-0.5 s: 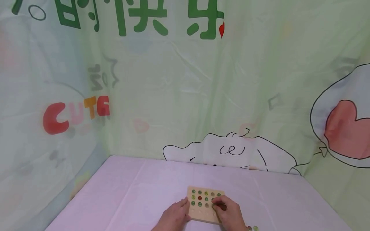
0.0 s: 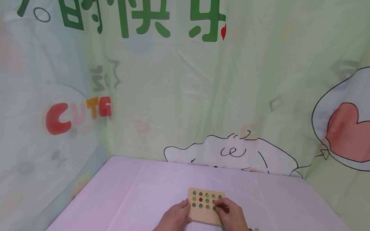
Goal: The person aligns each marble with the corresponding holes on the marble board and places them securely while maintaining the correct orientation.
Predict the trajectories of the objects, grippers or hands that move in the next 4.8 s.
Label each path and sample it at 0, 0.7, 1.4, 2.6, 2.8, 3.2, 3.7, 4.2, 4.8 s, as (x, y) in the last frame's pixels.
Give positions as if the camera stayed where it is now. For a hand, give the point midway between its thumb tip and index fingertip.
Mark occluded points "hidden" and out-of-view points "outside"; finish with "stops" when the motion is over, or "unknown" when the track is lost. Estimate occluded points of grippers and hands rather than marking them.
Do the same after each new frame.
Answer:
right hand: (223, 205) (231, 207) (242, 213) (262, 219) (266, 221) (263, 225) (262, 226) stops

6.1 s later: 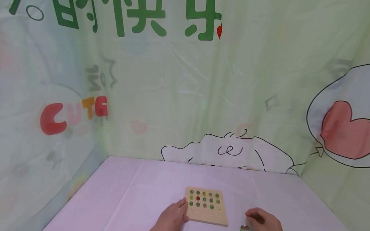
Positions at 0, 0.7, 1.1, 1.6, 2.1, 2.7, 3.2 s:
right hand: (254, 217) (236, 206) (230, 204) (226, 204) (225, 203) (228, 204) (236, 204)

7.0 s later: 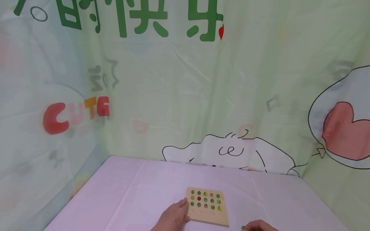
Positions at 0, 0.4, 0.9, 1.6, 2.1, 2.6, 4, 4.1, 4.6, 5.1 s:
yellow-green glass marble: (244, 228) (240, 226) (225, 217) (207, 212) (199, 210) (192, 209) stops
right hand: (253, 230) (246, 223) (233, 214) (214, 208) (207, 206) (200, 206) (211, 208) (214, 208) (229, 211) (246, 215)

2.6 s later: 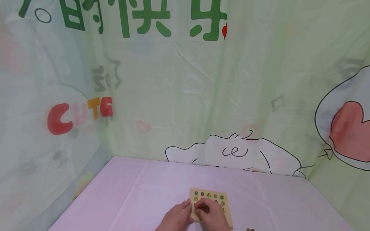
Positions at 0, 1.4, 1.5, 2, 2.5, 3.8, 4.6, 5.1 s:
right hand: (203, 207) (215, 209) (218, 209) (233, 213) (250, 217) unknown

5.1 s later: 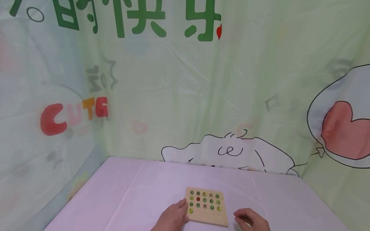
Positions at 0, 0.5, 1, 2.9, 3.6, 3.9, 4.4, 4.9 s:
right hand: (243, 216) (224, 211) (212, 208) unknown

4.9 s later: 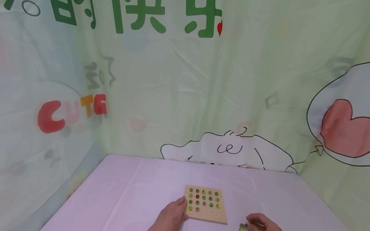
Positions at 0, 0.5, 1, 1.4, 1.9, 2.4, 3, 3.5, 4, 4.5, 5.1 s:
reddish-brown glass marble: (246, 226) (246, 225) (246, 224) (245, 222) (238, 217) (228, 212) (218, 210) (210, 209) (205, 209) stops
right hand: (253, 222) (251, 224) (251, 224) (254, 223) (246, 215) (236, 211) (225, 209) (218, 208) (212, 207) stops

